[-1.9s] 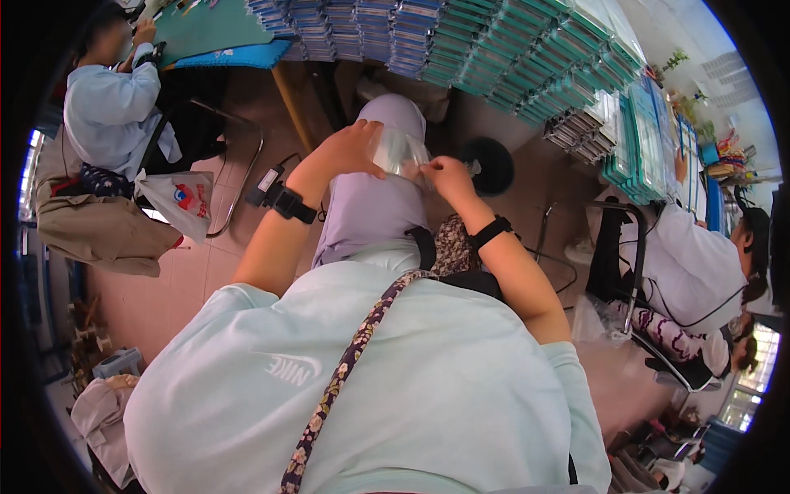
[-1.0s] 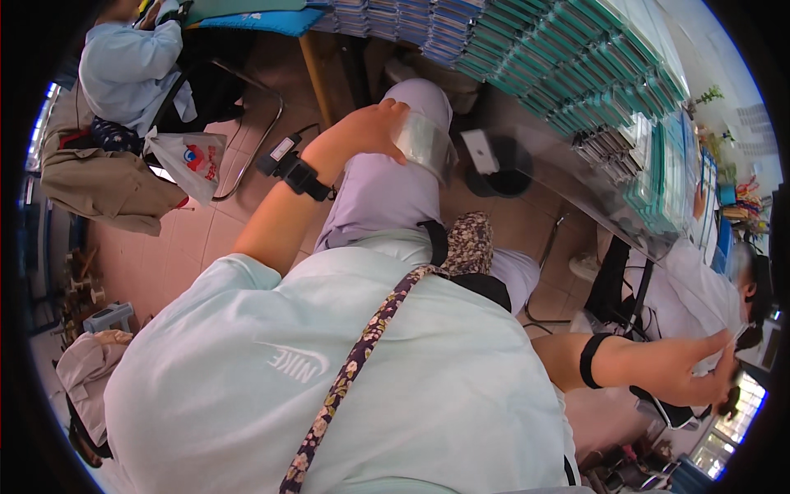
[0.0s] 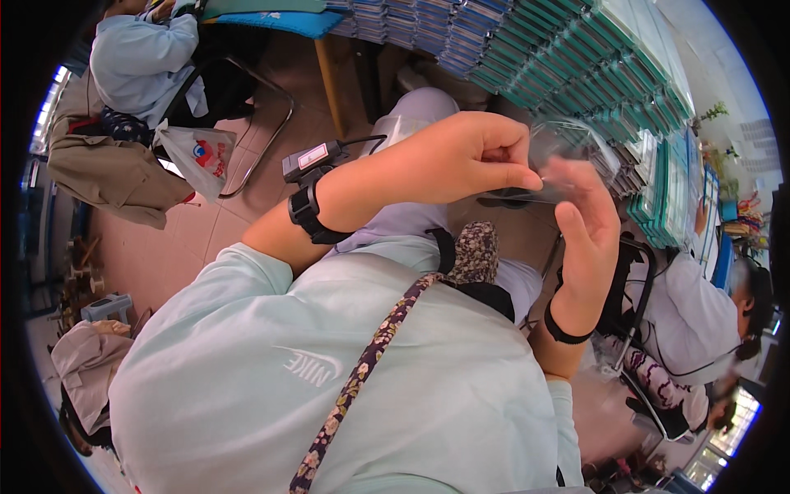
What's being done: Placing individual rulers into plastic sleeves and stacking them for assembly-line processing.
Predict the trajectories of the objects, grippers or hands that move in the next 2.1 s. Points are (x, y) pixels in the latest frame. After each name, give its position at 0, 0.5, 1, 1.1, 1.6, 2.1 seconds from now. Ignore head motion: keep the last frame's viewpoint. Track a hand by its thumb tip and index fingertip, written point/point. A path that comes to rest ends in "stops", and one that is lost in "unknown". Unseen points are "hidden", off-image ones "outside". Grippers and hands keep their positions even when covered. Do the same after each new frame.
clear plastic sleeve: (565, 151) (567, 155) (551, 145) (537, 148) (537, 138) (507, 125)
left hand: (524, 183)/(506, 177) (526, 181)/(509, 147) (532, 170)/(530, 174) (523, 149)/(525, 163) (517, 152)/(495, 158) (501, 157)/(473, 151)
right hand: (559, 202)/(559, 166) (571, 166)/(582, 182) (561, 218)/(564, 174) (618, 200)/(626, 168) (628, 215)/(648, 200) (631, 205)/(647, 199)

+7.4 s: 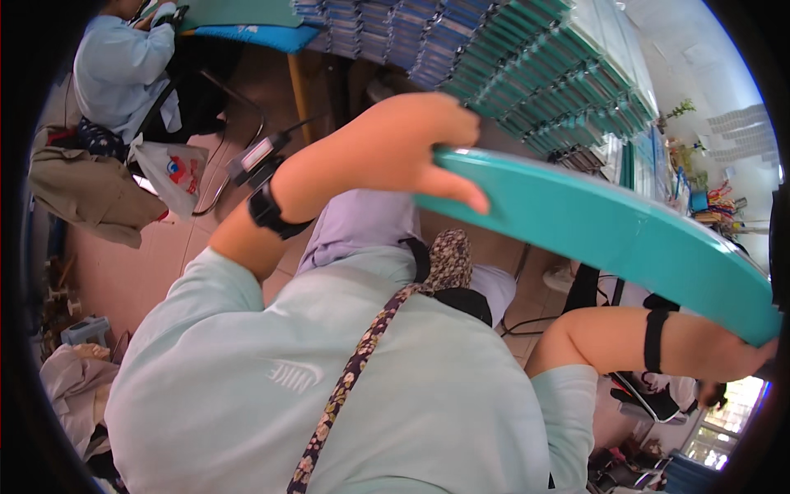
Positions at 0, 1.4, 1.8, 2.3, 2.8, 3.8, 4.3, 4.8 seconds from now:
clear plastic sleeve: (605, 220) (577, 275) (592, 260) (630, 163) (540, 97) (418, 155) (442, 168) (489, 135)
long teal ruler case: (605, 225) (576, 279) (591, 263) (630, 167) (540, 97) (437, 154) (455, 160) (491, 145)
left hand: (478, 211)/(446, 152) (518, 269)/(465, 221) (559, 252)/(489, 195) (605, 166)/(546, 151) (505, 153)/(476, 125) unknown

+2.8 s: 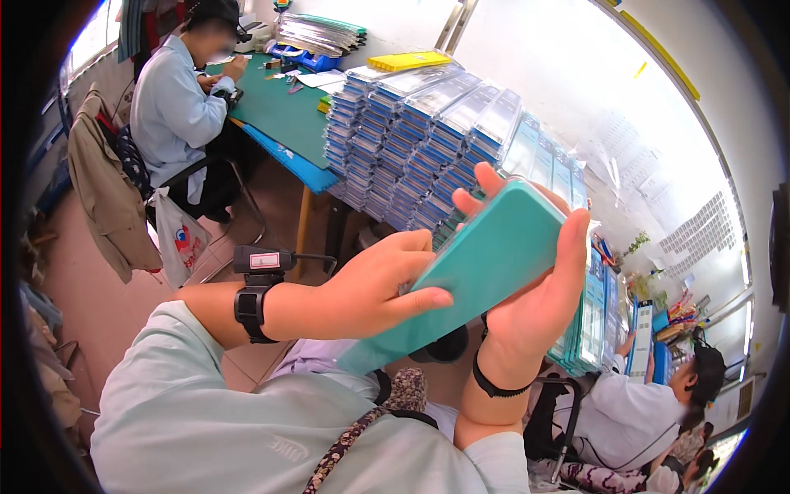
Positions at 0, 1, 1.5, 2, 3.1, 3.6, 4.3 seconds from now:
clear plastic sleeve: (467, 274) (403, 299) (410, 304) (428, 295) (433, 296) (408, 323) (381, 347)
long teal ruler case: (467, 274) (409, 300) (415, 303) (429, 298) (434, 299) (408, 325) (381, 347)
thin clear adhesive backing strip: hidden hidden hidden (594, 140) (504, 158) (477, 164) (451, 340)
left hand: (448, 304)/(436, 286) (466, 241)/(456, 122) (547, 137)/(544, 96) (573, 82)/(572, 48) (478, 97)/(481, 94) (488, 254)/(465, 210) (403, 334)/(423, 311)
right hand: (595, 214)/(522, 183) (574, 155)/(512, 140) (605, 182)/(551, 154) (607, 185)/(550, 160) (574, 201)/(538, 170) (545, 256)/(514, 190) (506, 322)/(523, 321)

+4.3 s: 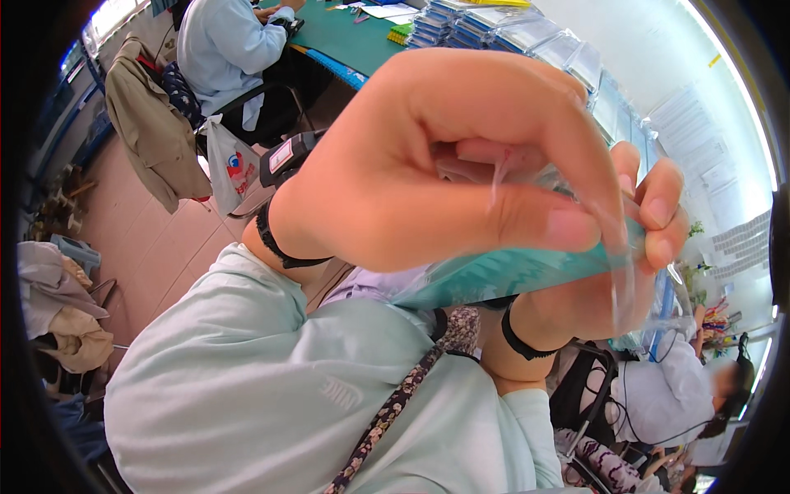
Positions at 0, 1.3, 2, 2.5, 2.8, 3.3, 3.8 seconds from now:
clear plastic sleeve: (518, 272) (537, 248) (543, 243) (556, 258) (553, 248) (534, 227) (637, 304)
long teal ruler case: (518, 272) (537, 250) (543, 245) (556, 260) (553, 248) (534, 227) (637, 304)
left hand: (573, 253)/(586, 231) (485, 210)/(493, 220) (525, 184)/(535, 134) (551, 284)/(540, 222) (545, 233)/(518, 218) (544, 166)/(521, 182) (462, 95)/(456, 141)
right hand: (641, 261)/(658, 263) (656, 266)/(602, 214) (663, 255)/(614, 204) (633, 240)/(591, 210) (524, 296)/(541, 207) (494, 263)/(509, 209) (703, 440)/(714, 403)

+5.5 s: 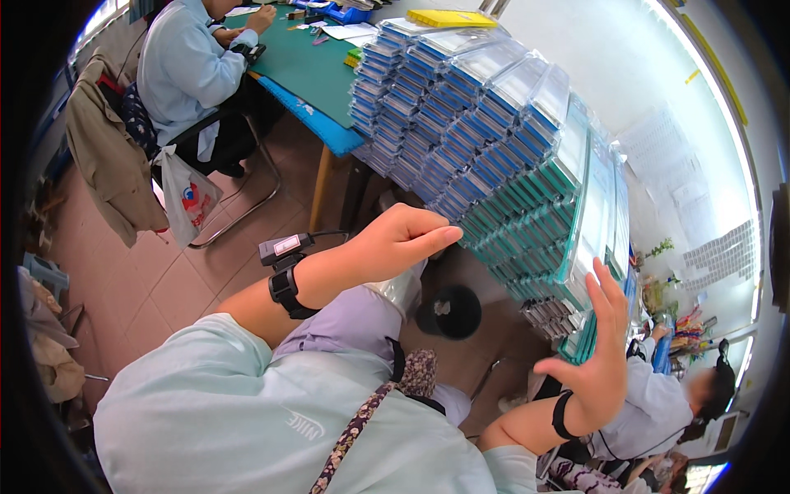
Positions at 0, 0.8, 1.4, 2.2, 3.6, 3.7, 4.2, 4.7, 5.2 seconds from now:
clear plastic sleeve: hidden hidden (393, 284) (408, 287) (518, 349) (532, 342) (528, 342) (523, 346) (522, 332)
long teal ruler case: hidden hidden hidden hidden hidden hidden (590, 345) (590, 345) (591, 319)
left hand: (457, 233)/(415, 248) (464, 246)/(421, 254) (422, 238)/(412, 240) (377, 294)/(395, 250) (504, 342)/(502, 344) (506, 331)/(498, 335) (491, 352)/(482, 334) (502, 358)/(497, 357) (497, 331)/(485, 334)
right hand: (543, 347)/(590, 274) (586, 223)/(595, 193) (506, 253)/(507, 244) (427, 297)/(433, 302) (485, 349)/(481, 351) (497, 363)/(549, 356) (506, 353)/(510, 351) (510, 363)/(509, 358) (561, 346)/(579, 343)

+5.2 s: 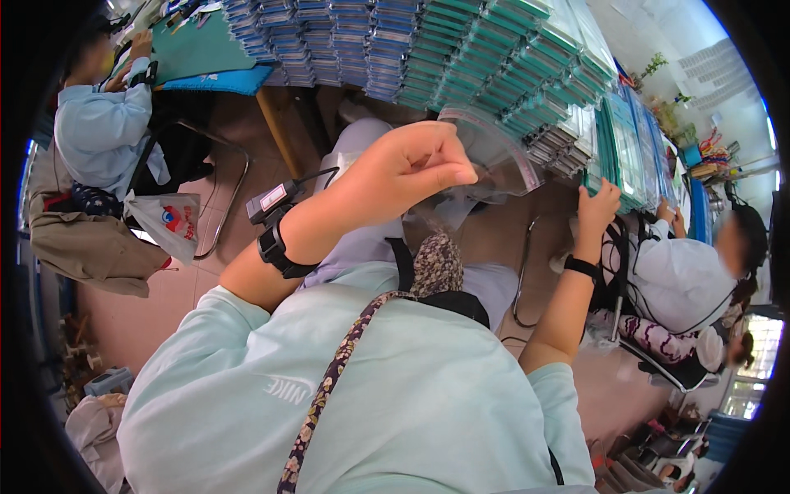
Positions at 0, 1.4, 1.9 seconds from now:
clear plastic sleeve: (491, 163) (458, 164) (483, 210)
long teal ruler case: (606, 148) (669, 315) (643, 263)
left hand: (468, 176)/(456, 186) (461, 179)/(446, 180) (487, 198)/(483, 196)

